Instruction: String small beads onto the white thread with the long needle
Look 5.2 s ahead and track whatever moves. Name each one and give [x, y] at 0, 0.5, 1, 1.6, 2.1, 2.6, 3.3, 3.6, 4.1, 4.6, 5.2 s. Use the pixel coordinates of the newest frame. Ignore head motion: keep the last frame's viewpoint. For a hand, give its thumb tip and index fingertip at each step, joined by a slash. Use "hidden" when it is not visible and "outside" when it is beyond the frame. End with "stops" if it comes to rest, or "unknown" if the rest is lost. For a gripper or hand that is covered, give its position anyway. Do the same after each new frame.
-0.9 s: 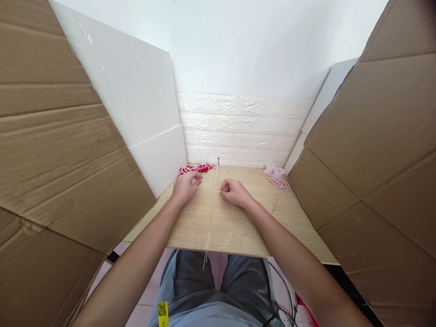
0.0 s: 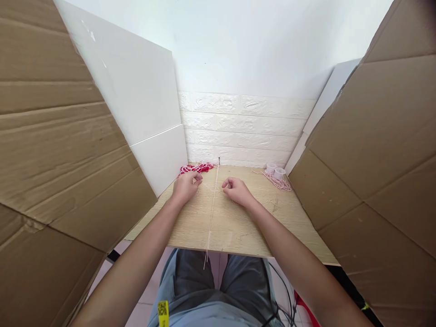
left hand: [200, 181]/[201, 180] [199, 183]/[200, 182] [201, 182]/[203, 181] [210, 192]/[211, 192] [206, 190]/[206, 192] [200, 189]/[201, 191] [213, 188]/[214, 188] [211, 188]/[212, 190] [208, 188]/[209, 191] [208, 185]/[208, 189] [214, 194]/[208, 196]
right hand: [226, 191]/[223, 189] [225, 194]/[224, 195] [224, 194]/[224, 190] [221, 193]/[222, 194] [228, 193]/[227, 194] [233, 194]/[232, 196] [218, 190]/[218, 189] [220, 190]/[219, 192] [221, 190]/[221, 192] [221, 186]/[221, 187] [221, 187]/[222, 191]

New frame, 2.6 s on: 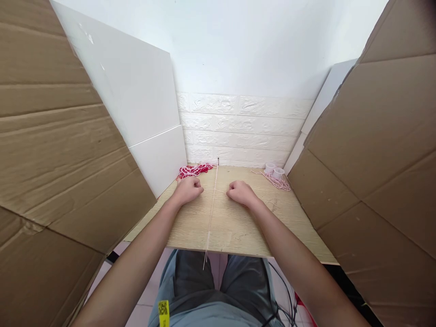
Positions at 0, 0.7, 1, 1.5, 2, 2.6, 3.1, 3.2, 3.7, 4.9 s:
left hand: [200, 190]/[200, 192] [212, 188]/[213, 188] [210, 189]/[211, 191] [207, 189]/[208, 191] [207, 185]/[207, 190] [213, 195]/[208, 197] [216, 195]/[219, 182] [218, 195]/[220, 186] [213, 182]/[210, 193] [207, 187]/[196, 194]
right hand: [232, 194]/[232, 196] [218, 190]/[218, 190] [219, 190]/[218, 192] [221, 190]/[220, 192] [221, 186]/[221, 187] [220, 187]/[221, 191] [214, 193]/[215, 197] [215, 193]/[216, 196] [237, 172]/[238, 175] [238, 194]/[240, 193]

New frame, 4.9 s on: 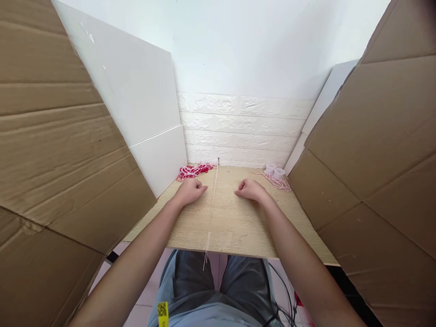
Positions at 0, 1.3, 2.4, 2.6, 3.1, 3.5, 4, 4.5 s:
thin pale knotting thread: [217, 191] [223, 188] [216, 187] [215, 193] [214, 200] stops
left hand: [207, 187]/[196, 194] [219, 202]/[227, 197] [214, 187]/[217, 179] [215, 189]/[218, 180] [218, 199]/[225, 191] [219, 198]/[217, 193] [214, 183]/[209, 187] [212, 184]/[207, 186]
right hand: [238, 194]/[240, 193] [237, 171]/[240, 170] [230, 178]/[229, 179] [221, 198]/[223, 200] [225, 195]/[218, 185] [222, 196]/[220, 197] [228, 202]/[230, 203] [231, 202]/[234, 202]

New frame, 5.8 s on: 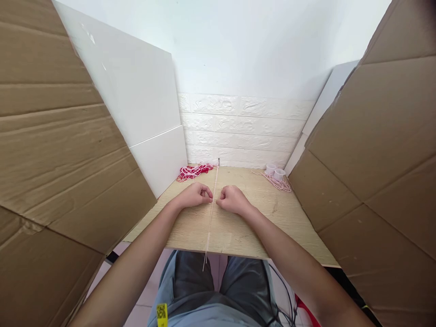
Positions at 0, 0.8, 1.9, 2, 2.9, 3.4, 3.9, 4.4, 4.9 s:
left hand: [212, 201]/[212, 200] [199, 179]/[198, 182] [201, 183]/[199, 184] [197, 180]/[195, 182] [210, 193]/[210, 194] [192, 176]/[191, 179] [212, 197]/[212, 197] [206, 183]/[204, 185] [192, 174]/[191, 175]

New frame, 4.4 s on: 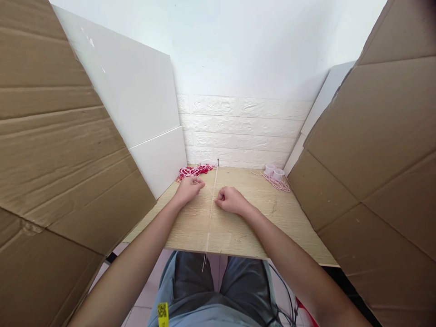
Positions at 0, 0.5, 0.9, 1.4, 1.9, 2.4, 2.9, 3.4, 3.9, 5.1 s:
left hand: [206, 184]/[204, 186] [192, 175]/[190, 176] [193, 175]/[188, 173] [203, 190]/[201, 187] [207, 193]/[204, 191] [207, 193]/[205, 191] [206, 200]/[206, 200] [207, 199]/[206, 201] stops
right hand: [218, 201]/[220, 204] [218, 201]/[220, 204] [219, 202]/[216, 195] [227, 201]/[222, 194] [224, 200]/[224, 200] [237, 202]/[229, 194] [222, 202]/[222, 203] [219, 202]/[219, 202] [216, 200]/[217, 201] [220, 198]/[223, 202]

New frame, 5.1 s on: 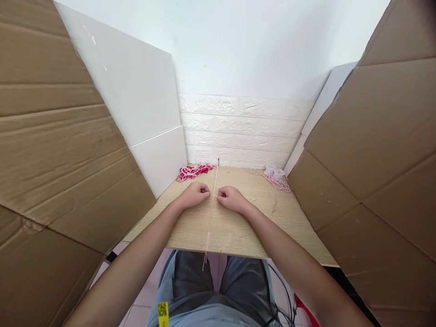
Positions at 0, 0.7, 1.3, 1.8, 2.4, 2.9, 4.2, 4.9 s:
thin pale knotting thread: [214, 196] [215, 194] [214, 192] [214, 190] [214, 190] [215, 191] [213, 188] [216, 178]
left hand: [208, 195]/[209, 198] [206, 193]/[204, 197] [205, 190]/[205, 193] [203, 189]/[202, 192] [202, 189]/[200, 192] [204, 190]/[201, 195] [218, 188]/[218, 183] [210, 174]/[199, 182]
right hand: [220, 198]/[223, 201] [223, 196]/[226, 199] [226, 193]/[228, 197] [227, 192]/[229, 196] [228, 192]/[229, 195] [229, 193]/[229, 192] [210, 192]/[216, 194] [232, 172]/[238, 182]

